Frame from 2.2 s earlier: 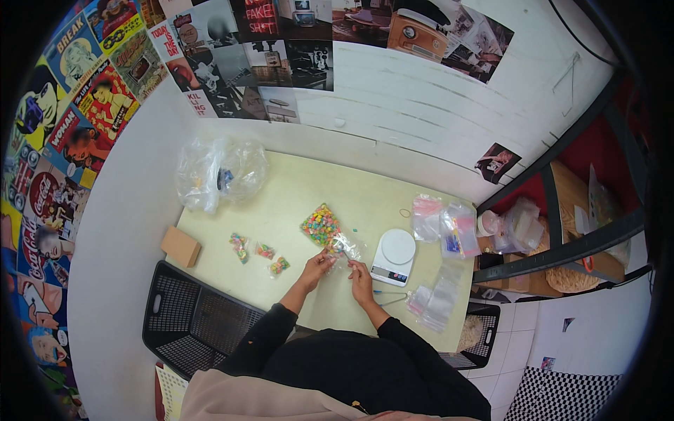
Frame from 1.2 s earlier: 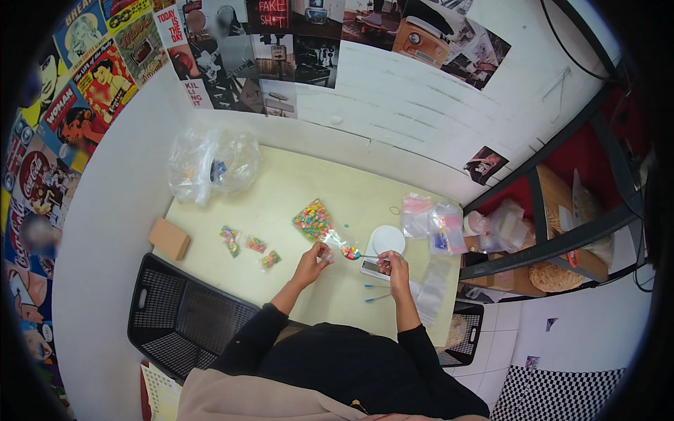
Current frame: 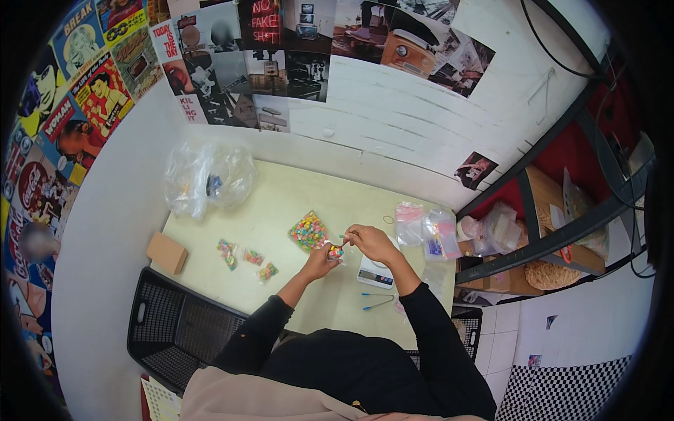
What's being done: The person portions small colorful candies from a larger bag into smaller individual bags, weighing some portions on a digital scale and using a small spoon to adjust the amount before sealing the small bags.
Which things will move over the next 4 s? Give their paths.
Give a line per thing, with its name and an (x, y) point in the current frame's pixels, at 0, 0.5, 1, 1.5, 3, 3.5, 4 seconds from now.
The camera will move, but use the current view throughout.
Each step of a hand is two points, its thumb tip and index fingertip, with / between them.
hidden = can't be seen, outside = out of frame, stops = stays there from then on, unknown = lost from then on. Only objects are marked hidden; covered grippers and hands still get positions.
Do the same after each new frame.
small metal spoon: (342, 245) (350, 245) (356, 259) (336, 262) (338, 249) (342, 249) (341, 266)
small clear zip bag: (334, 256) (329, 255) (321, 266) (317, 269) (330, 259) (330, 258) (332, 268)
left hand: (341, 261)/(335, 250) (332, 263)/(326, 250) (328, 273)/(322, 265) (325, 273)/(318, 267) (337, 262)/(332, 251) (337, 260)/(332, 252) (340, 276)/(335, 266)
right hand: (349, 234)/(350, 239) (371, 229)/(364, 239) (374, 252)/(368, 257) (351, 262)/(344, 263) (343, 251)/(346, 251) (355, 250)/(358, 252) (345, 266)/(348, 265)

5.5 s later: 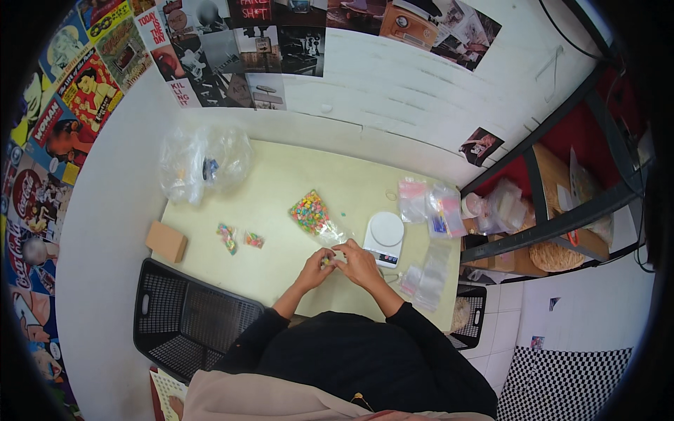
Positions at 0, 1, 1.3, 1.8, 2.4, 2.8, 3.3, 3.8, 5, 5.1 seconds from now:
small metal spoon: hidden (333, 242) (332, 246) (349, 248) (347, 242) (365, 243) (392, 245) (403, 249) hidden hidden
small clear zip bag: (327, 262) (309, 244) (310, 245) (311, 254) (327, 250) (326, 242) (358, 232) (368, 236) (309, 269) (309, 272)
left hand: (336, 264)/(333, 255) (319, 246)/(313, 241) (319, 248)/(314, 241) (320, 258)/(316, 251) (332, 255)/(329, 242) (335, 249)/(333, 237) (364, 247)/(366, 236) (377, 248)/(377, 239) (308, 265)/(322, 240) (310, 267)/(325, 243)
right hand: (340, 257)/(340, 250) (339, 253)/(336, 249) (346, 251)/(338, 250) (376, 245)/(366, 248) (365, 222)/(361, 231) (337, 245)/(338, 241) (383, 260)/(386, 259) (396, 264)/(396, 260) (338, 245)/(336, 243) (323, 255)/(323, 250)

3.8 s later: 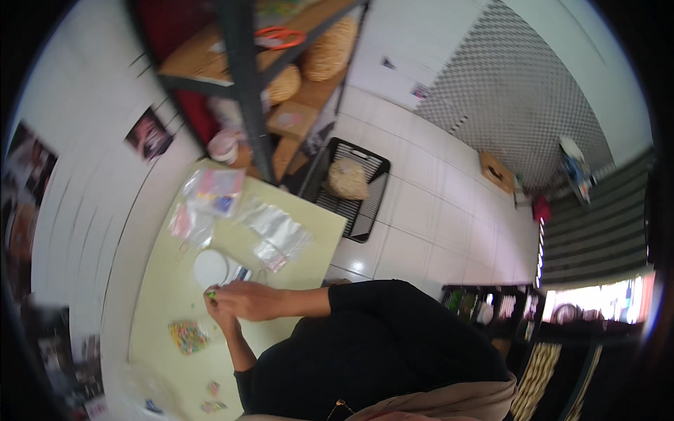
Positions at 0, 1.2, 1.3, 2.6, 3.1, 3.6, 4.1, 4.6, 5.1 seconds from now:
small metal spoon: (215, 294) hidden hidden (267, 302) (264, 303) stops
small clear zip bag: (212, 298) (224, 388) (226, 390) (234, 331) stops
left hand: (224, 292)/(217, 287) (224, 376)/(206, 350) (225, 377)/(208, 349) (229, 320)/(232, 316) stops
right hand: (228, 308)/(225, 303) (206, 348)/(207, 345) (215, 364)/(213, 358) (231, 316)/(234, 314) (227, 318)/(231, 316) (227, 319)/(229, 316) (225, 317)/(228, 316) (228, 321)/(232, 318) (223, 315)/(228, 315)

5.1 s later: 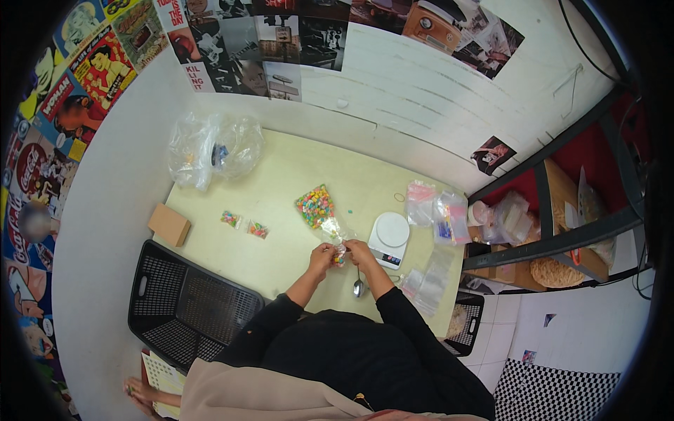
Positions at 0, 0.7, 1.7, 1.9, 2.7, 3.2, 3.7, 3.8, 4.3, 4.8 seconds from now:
small metal spoon: (358, 282) hidden hidden hidden (404, 310) (391, 305) hidden hidden hidden hidden
small clear zip bag: (340, 256) (307, 256) (258, 235) (264, 239) stops
small clear zip bag: hidden hidden (409, 285) (408, 285) (384, 276) (369, 270) (361, 272) (362, 272) (364, 269) (355, 268)
left hand: (337, 248)/(337, 249) (299, 248)/(299, 247) (268, 244)/(268, 238) (302, 255)/(306, 250) (380, 275)/(377, 273) (366, 267)/(358, 263) (359, 269)/(353, 269) (360, 271)/(354, 271) (361, 276)/(359, 256) (354, 277)/(357, 262)
right hand: (342, 242)/(342, 246) (372, 253)/(375, 253) (403, 293)/(413, 293) (405, 295)/(416, 294) (389, 278)/(391, 273) (375, 271)/(378, 270) (367, 269)/(372, 268) (369, 269)/(374, 268) (368, 267)/(372, 266) (361, 269)/(364, 268)

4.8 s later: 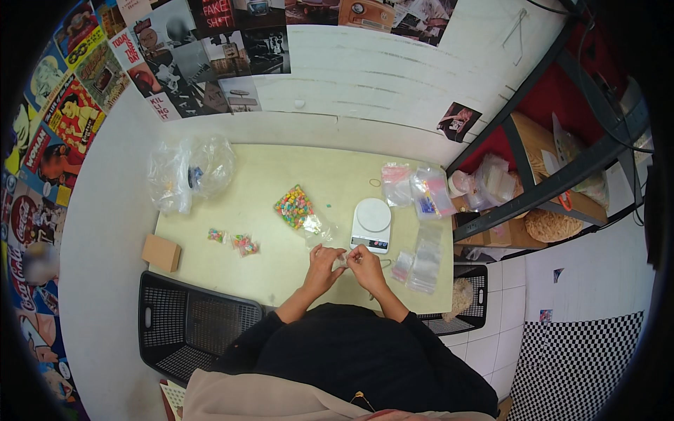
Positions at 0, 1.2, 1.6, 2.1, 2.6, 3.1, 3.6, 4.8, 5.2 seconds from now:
small metal spoon: hidden (346, 263) (339, 238) (324, 232) hidden hidden hidden (338, 239) (328, 233)
small clear zip bag: (343, 259) (312, 262) (301, 255) (302, 245) (304, 234) (289, 240) (293, 234) (321, 246) (321, 244)
left hand: (344, 268)/(344, 253) (322, 266)/(317, 258) (309, 257)/(302, 250) (310, 248)/(303, 239) (310, 237)/(306, 229) (292, 236)/(290, 231) (297, 237)/(295, 231) (331, 249)/(326, 237) (332, 246)/(326, 237)
right hand: (349, 258)/(352, 257) (344, 250)/(345, 247) (347, 246)/(348, 245) (333, 246)/(331, 241) (327, 241)/(324, 239) (319, 236)/(318, 228) (318, 237)/(316, 229) (352, 231)/(350, 226) (346, 241)/(341, 234)

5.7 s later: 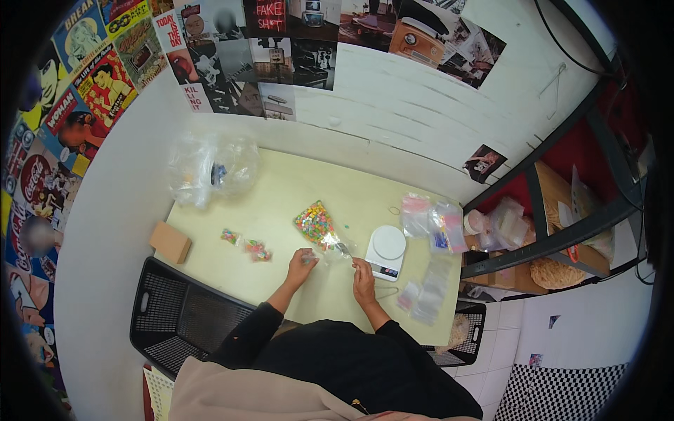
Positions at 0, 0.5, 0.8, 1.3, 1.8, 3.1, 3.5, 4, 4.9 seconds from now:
small metal spoon: (348, 254) (336, 256) (341, 255) (332, 256) (357, 262) (345, 233) (381, 245) hidden hidden
small clear zip bag: (310, 258) (313, 251) (311, 253) (312, 251) (315, 264) (337, 243) (332, 249) (336, 271) (251, 270)
left hand: (317, 260)/(312, 251) (322, 251)/(317, 248) (321, 253)/(316, 249) (321, 253)/(317, 247) (323, 266)/(318, 260) (345, 247)/(341, 237) (343, 255)/(340, 247) (345, 277)/(342, 266) (259, 270)/(252, 265)
right hand: (359, 267)/(355, 260) (343, 264)/(339, 259) (357, 259)/(350, 258) (344, 261)/(338, 258) (385, 260)/(377, 260) (355, 240)/(351, 235) (385, 231)/(381, 228) (346, 268)/(350, 267) (366, 270)/(371, 268)

